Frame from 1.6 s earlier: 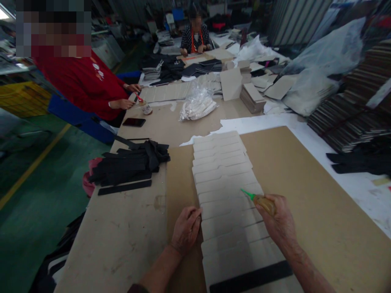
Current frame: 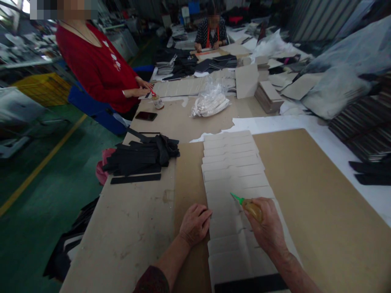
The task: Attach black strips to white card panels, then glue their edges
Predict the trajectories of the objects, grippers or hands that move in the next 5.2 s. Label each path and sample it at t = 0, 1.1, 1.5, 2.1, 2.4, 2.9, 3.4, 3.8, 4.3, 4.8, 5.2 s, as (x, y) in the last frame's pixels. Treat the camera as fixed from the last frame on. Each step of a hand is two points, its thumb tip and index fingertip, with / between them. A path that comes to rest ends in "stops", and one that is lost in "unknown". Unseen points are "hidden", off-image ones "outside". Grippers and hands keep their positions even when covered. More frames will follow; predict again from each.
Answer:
glue bottle with green nozzle: (251, 209) (246, 210) (251, 210) (241, 225) (240, 226) (256, 214) (283, 196) (284, 193) (268, 194) (261, 194) (245, 194)
left hand: (209, 218)/(213, 213) (210, 219)/(213, 214) (209, 219)/(213, 213) (210, 220)/(213, 214) (210, 220)/(213, 214) (202, 209)/(205, 205) (205, 202)/(208, 195) (205, 205)/(210, 199) stops
right hand: (249, 209)/(252, 203) (242, 211)/(245, 204) (249, 211)/(254, 203) (237, 227)/(241, 219) (235, 226)/(238, 218) (254, 214)/(258, 208) (279, 193)/(287, 192) (277, 192)/(286, 190) (267, 193)/(272, 188) (256, 195)/(260, 189) (241, 195)/(244, 189)

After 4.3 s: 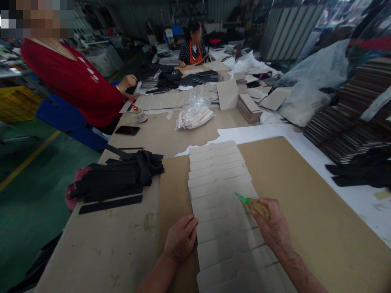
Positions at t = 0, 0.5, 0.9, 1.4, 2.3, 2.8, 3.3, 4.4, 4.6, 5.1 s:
glue bottle with green nozzle: (258, 208) (251, 210) (234, 212) (217, 217) (235, 213) (228, 205) (217, 199) (238, 197) (229, 201) (240, 196)
right hand: (257, 208)/(261, 202) (246, 211)/(249, 204) (230, 213)/(233, 206) (214, 218)/(216, 210) (232, 214)/(235, 206) (222, 206)/(229, 198) (213, 201)/(215, 194) (232, 198)/(235, 192) (230, 201)/(231, 194) (240, 196)/(241, 191)

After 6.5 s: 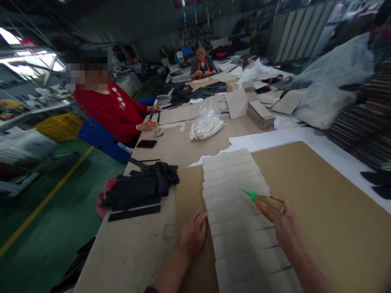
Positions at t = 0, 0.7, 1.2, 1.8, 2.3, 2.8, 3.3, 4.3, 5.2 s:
glue bottle with green nozzle: (267, 203) (270, 190) (269, 189) (259, 190) (241, 197) (229, 200) (221, 202) (216, 192) (224, 190)
left hand: (201, 225)/(206, 221) (200, 218)/(207, 210) stops
right hand: (259, 203)/(266, 199) (264, 189)/(273, 186) (265, 189)/(271, 185) (255, 190)/(259, 186) (240, 196)/(242, 191) (227, 201)/(228, 195) (218, 205)/(219, 198) (216, 194)/(217, 188) (223, 191)/(223, 186)

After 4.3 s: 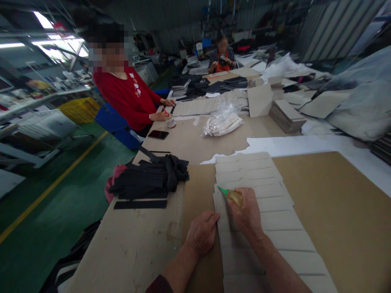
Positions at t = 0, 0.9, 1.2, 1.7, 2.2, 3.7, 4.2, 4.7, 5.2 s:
glue bottle with green nozzle: (234, 197) (243, 196) (246, 197) (258, 195) (262, 195) (298, 184) (284, 180) (278, 181) (262, 182)
right hand: (233, 199)/(235, 192) (242, 197)/(243, 192) (245, 198)/(246, 193) (254, 195)/(256, 191) (261, 194)/(264, 189) (291, 182)/(301, 181) (281, 180)/(288, 177) (273, 181)/(278, 176) (260, 181)/(264, 176)

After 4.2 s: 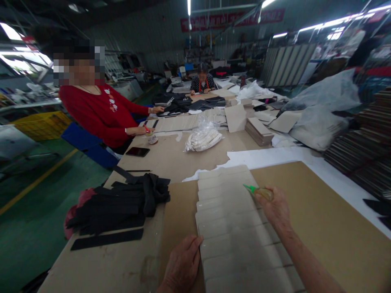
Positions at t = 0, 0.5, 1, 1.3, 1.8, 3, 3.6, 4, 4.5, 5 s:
glue bottle with green nozzle: (262, 193) (257, 194) (242, 196) (235, 197) (227, 199) (238, 198) (261, 182) (258, 182) (253, 183) (248, 182)
right hand: (259, 193)/(265, 189) (252, 194)/(256, 189) (241, 196)/(245, 190) (235, 197)/(238, 192) (223, 200)/(225, 194) (233, 196)/(240, 191) (256, 181)/(263, 178) (254, 181)/(260, 178) (250, 181)/(255, 178) (243, 183)/(247, 179)

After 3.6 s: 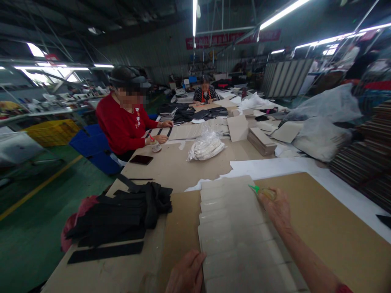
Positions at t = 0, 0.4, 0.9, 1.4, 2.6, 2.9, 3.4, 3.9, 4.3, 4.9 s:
glue bottle with green nozzle: (266, 194) (263, 194) (257, 194) (252, 194) (222, 198) (215, 200) (219, 190) (217, 189) (223, 189) (219, 189)
right hand: (261, 193)/(268, 190) (259, 193)/(265, 190) (255, 193)/(259, 190) (247, 194)/(252, 190) (219, 200)/(221, 193) (213, 202)/(215, 195) (216, 189)/(221, 184) (214, 190)/(216, 185) (220, 190)/(223, 184) (218, 191)/(219, 185)

